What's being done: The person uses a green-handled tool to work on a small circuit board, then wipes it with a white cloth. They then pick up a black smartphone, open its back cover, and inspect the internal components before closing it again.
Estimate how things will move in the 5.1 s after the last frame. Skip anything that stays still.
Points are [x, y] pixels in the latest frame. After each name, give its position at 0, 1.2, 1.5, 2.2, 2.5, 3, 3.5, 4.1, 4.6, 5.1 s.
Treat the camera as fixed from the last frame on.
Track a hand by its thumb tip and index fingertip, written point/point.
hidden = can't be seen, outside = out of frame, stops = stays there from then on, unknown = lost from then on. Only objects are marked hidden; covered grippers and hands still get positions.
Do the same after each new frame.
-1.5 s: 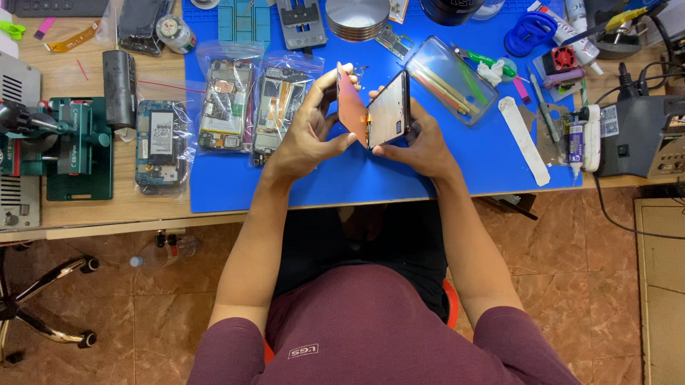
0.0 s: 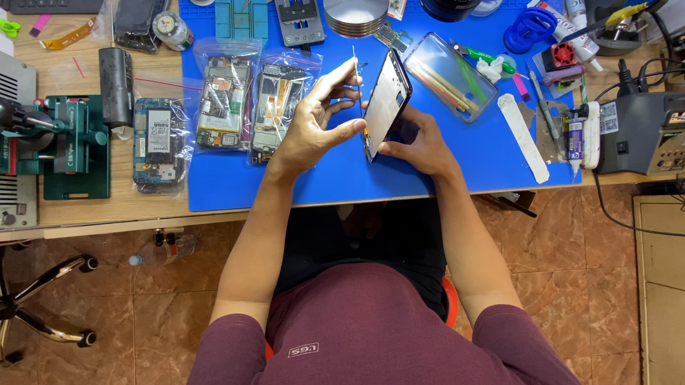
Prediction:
black smartphone: [384, 105] [361, 100] [358, 95] [351, 91] [374, 83] [374, 91] [373, 88] [340, 110] [344, 110] [350, 104]
left hand: [364, 120]/[352, 62] [348, 95]/[348, 63] [342, 86]/[351, 66] [357, 92]/[345, 60] [346, 77]/[347, 55] [352, 85]/[357, 72] [374, 108]/[349, 62] [301, 86]/[357, 70] [306, 85]/[354, 69] [315, 83]/[351, 67]
right hand: [378, 145]/[369, 106] [365, 120]/[365, 83] [361, 108]/[361, 82] [355, 124]/[358, 82] [379, 98]/[365, 82] [384, 95]/[366, 84] [388, 99]/[377, 88] [414, 97]/[402, 130] [400, 107]/[392, 102] [361, 143]/[363, 123]

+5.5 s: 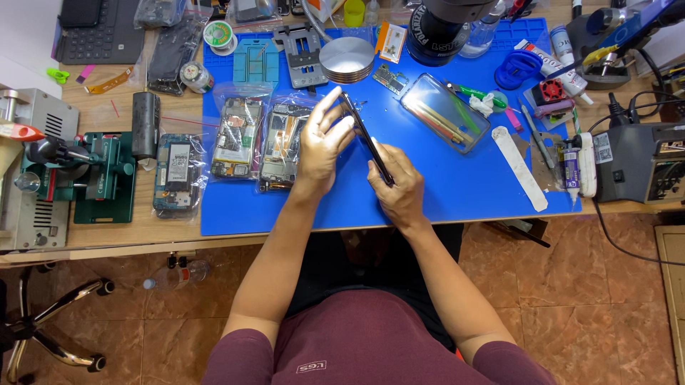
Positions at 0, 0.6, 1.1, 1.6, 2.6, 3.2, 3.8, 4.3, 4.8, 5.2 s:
black smartphone: [366, 139] [363, 142] [361, 142] [330, 142] [364, 123] [355, 128] [341, 127] [331, 126] [326, 131] [304, 144]
paintbrush with orange-tipped handle: [10, 130] [10, 130] [10, 130] [10, 130] outside [133, 75] [116, 95] stops
yellowish perforated rubber mat: [6, 158] [6, 158] [6, 158] [6, 158] [6, 158] [6, 158] [6, 158] outside outside outside
left hand: [355, 121]/[340, 86] [347, 115]/[340, 88] [353, 124]/[340, 88] [334, 141]/[330, 122] outside [156, 104]/[138, 86] [221, 111]/[217, 100] outside outside outside
right hand: [371, 162]/[373, 142] [368, 165]/[367, 144] [366, 163]/[365, 142] [339, 188]/[349, 142] [363, 149]/[367, 136] [354, 153]/[358, 140] [346, 154]/[351, 138] [333, 152]/[338, 137] [330, 158]/[336, 139] [314, 173]/[318, 152]

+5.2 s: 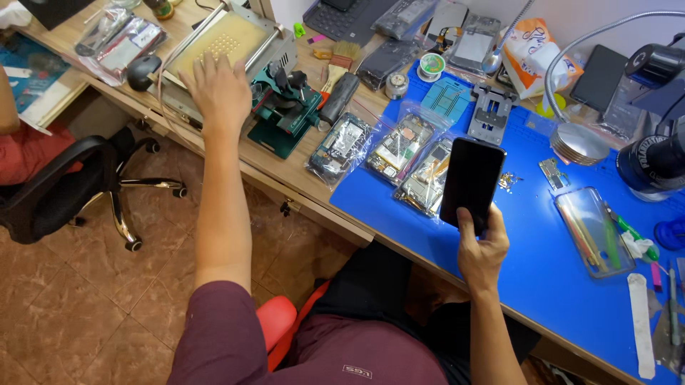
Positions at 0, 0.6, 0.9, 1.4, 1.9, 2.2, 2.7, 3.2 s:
black smartphone: [472, 185] [471, 189] [476, 191] [409, 163] [287, 93] [199, 22] [209, 35] [206, 46]
left hand: [242, 61]/[223, 53] [236, 72]/[221, 56] [238, 69]/[217, 51] [426, 197]/[401, 175] [315, 130]/[289, 114] [209, 55]/[190, 33] [213, 61]/[205, 43] [163, 43]/[139, 18]
right hand: [464, 212]/[475, 199] [464, 216]/[472, 203] [468, 216]/[479, 203] [412, 188]/[421, 170] [318, 176]/[326, 135] [321, 197]/[323, 165] [328, 193]/[329, 167] [329, 193]/[327, 172]

